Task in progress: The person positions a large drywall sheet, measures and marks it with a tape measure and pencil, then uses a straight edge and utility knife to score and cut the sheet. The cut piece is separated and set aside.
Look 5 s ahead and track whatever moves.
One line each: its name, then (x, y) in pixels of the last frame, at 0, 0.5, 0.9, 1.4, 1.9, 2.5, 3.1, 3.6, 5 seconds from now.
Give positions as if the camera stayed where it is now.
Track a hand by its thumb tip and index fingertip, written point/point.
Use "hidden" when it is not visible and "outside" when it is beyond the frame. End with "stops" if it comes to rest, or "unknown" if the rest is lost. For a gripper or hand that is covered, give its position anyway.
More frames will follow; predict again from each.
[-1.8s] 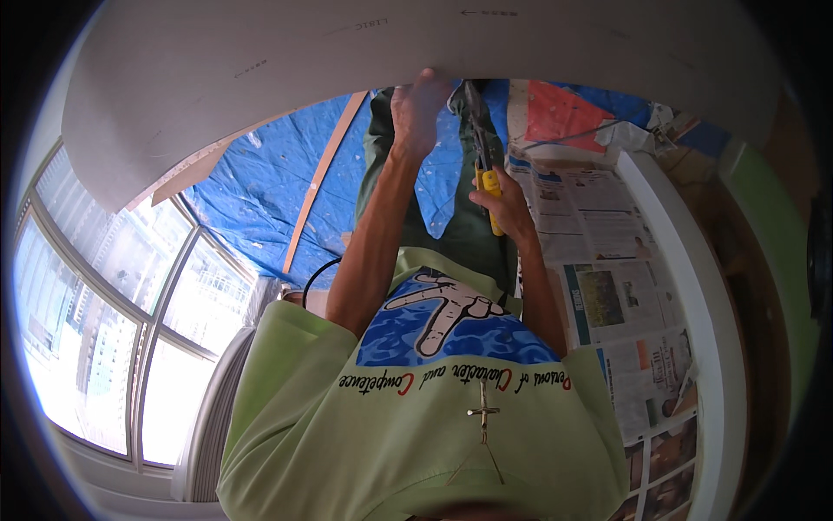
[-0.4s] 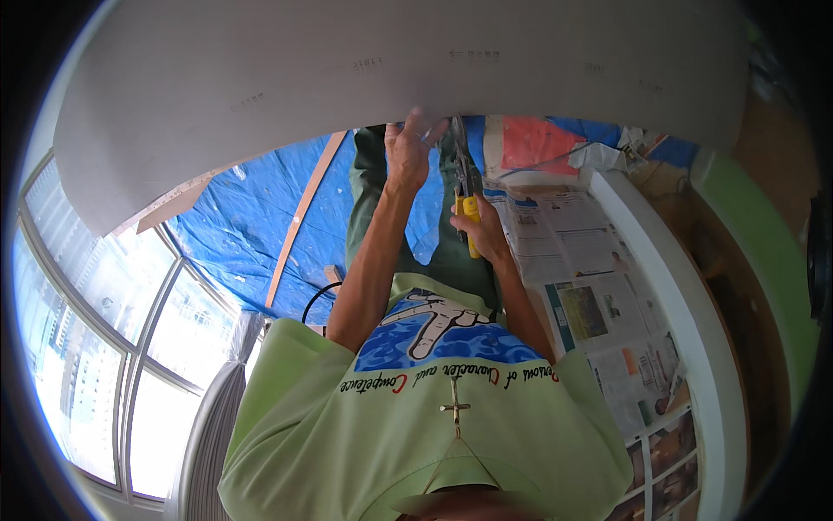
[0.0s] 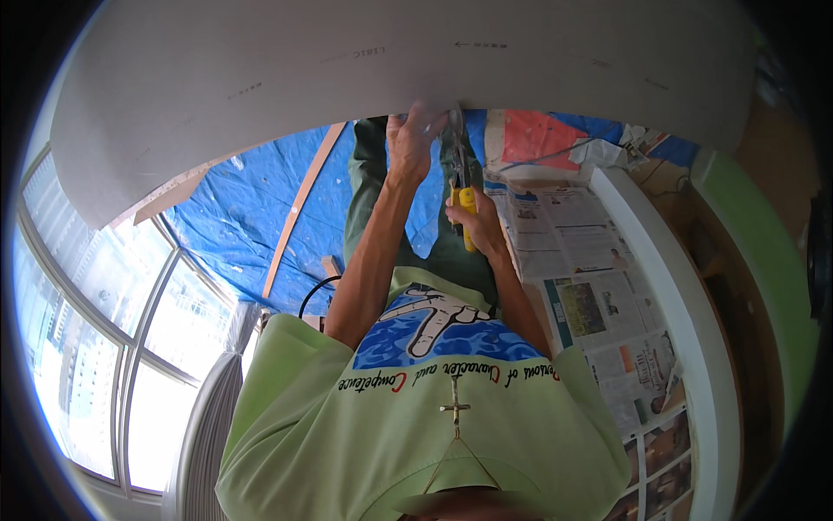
yellow-handled tin snips: (463, 180) (462, 176) (463, 177) (465, 174) (465, 170) (465, 164) (464, 154) (464, 149) (467, 133)
large gray sheet: (351, 49) (348, 52) (347, 53) (347, 54) (344, 56) (342, 58) (339, 58) (334, 57) (325, 56)
right hand: (449, 210)/(452, 200) (450, 207)/(452, 198) (449, 206)/(453, 193) (449, 204)/(456, 189) (448, 200)/(455, 186) (449, 194)/(457, 182) (446, 185)/(456, 174) (447, 180)/(455, 169) (448, 162)/(458, 152)

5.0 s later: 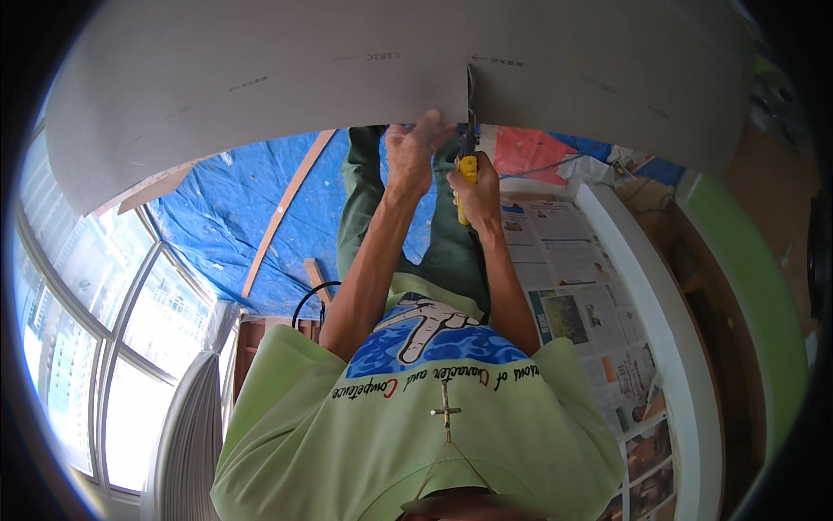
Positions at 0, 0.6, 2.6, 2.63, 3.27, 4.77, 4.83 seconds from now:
yellow-handled tin snips: (470, 146) (471, 134) (480, 112) (480, 112) (479, 93) (478, 75) (478, 74)
large gray sheet: (338, 56) (330, 58) (302, 56) (301, 57) (287, 35) (270, 40) (269, 40)
left hand: (435, 112)/(433, 108) (436, 113)/(433, 108) (435, 123)/(435, 115) (435, 123)/(436, 115) (430, 112)/(432, 106) (429, 128)/(428, 115) (428, 129)/(427, 116)
right hand: (449, 173)/(459, 164) (449, 164)/(458, 155) (454, 136)/(459, 129) (455, 136)/(460, 127) (456, 117)/(460, 104) (465, 85)/(459, 83) (466, 85)/(459, 83)

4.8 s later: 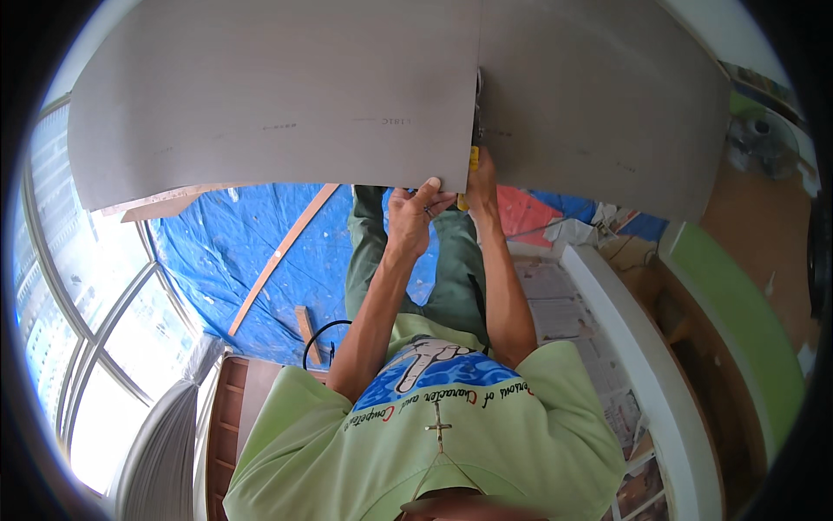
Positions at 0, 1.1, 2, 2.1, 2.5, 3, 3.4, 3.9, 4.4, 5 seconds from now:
yellow-handled tin snips: (476, 138) (482, 122) (483, 117) (483, 118) (484, 112) (488, 104) (490, 97) (492, 89) (492, 83) (494, 81)
large gray sheet: (310, 86) (302, 60) (300, 55) stops
right hand: (466, 147)/(460, 145) (472, 127)/(466, 126) (465, 127)/(471, 126) (466, 128)/(471, 127) (475, 122)/(473, 126) (476, 110)/(475, 115) (477, 104)/(477, 106) (470, 99)/(473, 103) (470, 94)/(474, 98) (478, 87)/(479, 96)

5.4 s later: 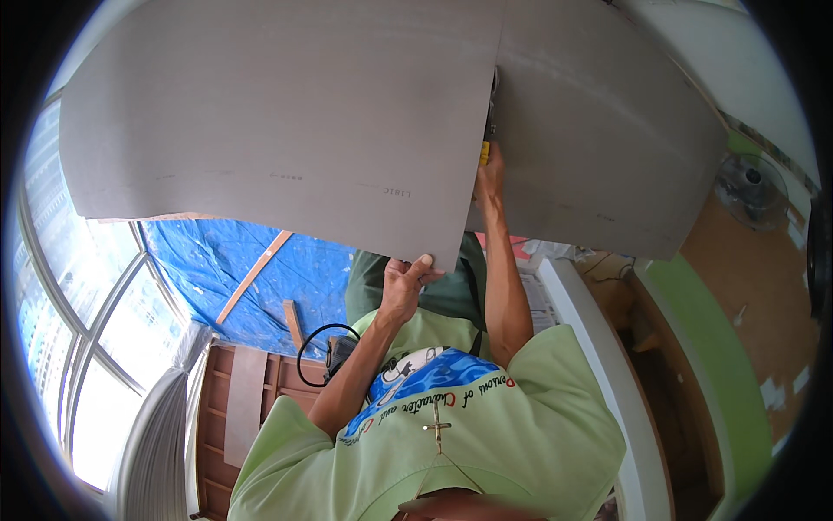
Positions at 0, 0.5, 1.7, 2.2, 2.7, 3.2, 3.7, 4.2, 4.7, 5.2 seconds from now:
yellow-handled tin snips: (488, 134) (490, 124) (496, 110) (499, 98) (503, 94) (504, 89) (507, 83) (509, 75) (513, 69) (514, 63)
right hand: (473, 144)/(471, 146) (480, 136)/(474, 138) (475, 116)/(478, 115) (484, 106)/(479, 111) (487, 104)/(481, 107) (487, 101)/(486, 104) (490, 92)/(487, 97) (491, 84)/(491, 88) (492, 75)/(493, 79) (492, 70)/(499, 70)

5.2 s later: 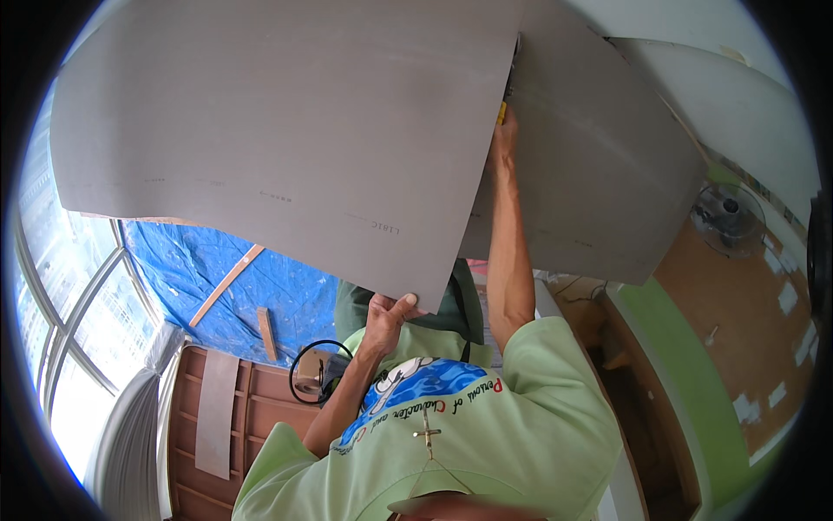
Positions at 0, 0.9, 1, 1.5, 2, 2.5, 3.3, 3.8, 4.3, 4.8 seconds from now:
yellow-handled tin snips: (505, 96) (511, 86) (511, 86) (516, 78) (519, 72) (522, 66) (528, 55) (529, 50) (552, 99) (384, 138)
right hand: (482, 103)/(489, 101) (489, 90)/(492, 89) (492, 88)/(491, 92) (496, 80)/(493, 86) (497, 72)/(496, 77) (499, 67)/(500, 71) (507, 54)/(506, 60) (508, 49)/(505, 53) (526, 114)/(537, 112) (391, 169)/(421, 136)

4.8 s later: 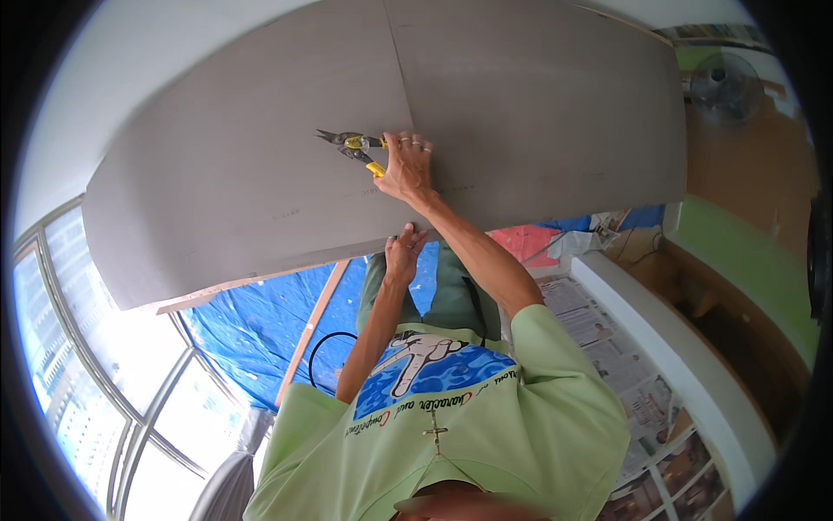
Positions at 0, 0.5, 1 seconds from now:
yellow-handled tin snips: (358, 146) (356, 167) (356, 167)
large gray sheet: (267, 159) (266, 182) (266, 182)
left hand: (412, 226)/(409, 222) (411, 241)/(413, 238) (448, 217)/(426, 199)
right hand: (380, 172)/(390, 135) (441, 180)/(473, 163) (533, 187)/(538, 198)

